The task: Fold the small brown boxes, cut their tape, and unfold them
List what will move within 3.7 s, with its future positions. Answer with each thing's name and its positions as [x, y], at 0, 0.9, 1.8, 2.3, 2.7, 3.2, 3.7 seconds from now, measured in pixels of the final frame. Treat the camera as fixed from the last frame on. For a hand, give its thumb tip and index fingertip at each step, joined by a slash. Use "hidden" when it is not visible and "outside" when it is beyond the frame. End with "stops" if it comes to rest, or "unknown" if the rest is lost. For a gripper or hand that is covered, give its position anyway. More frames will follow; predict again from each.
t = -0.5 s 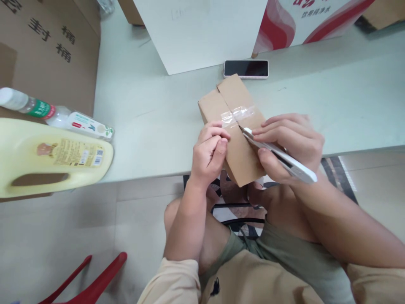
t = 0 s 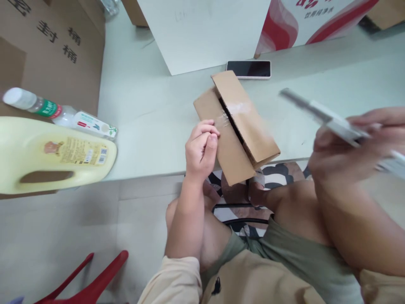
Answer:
small brown cardboard box: [237, 127] [235, 116] [235, 106] [235, 128] [232, 132] [235, 137] [221, 126]
left hand: [215, 136]/[220, 144] [190, 119]/[189, 130] [213, 139]/[185, 111] [179, 123]/[180, 137] unknown
right hand: [368, 128]/[321, 123] [271, 134]/[267, 116] [265, 130]/[270, 111] [296, 106]/[289, 122] [311, 105]/[299, 120] [310, 104]/[295, 121] [289, 112]/[286, 120]

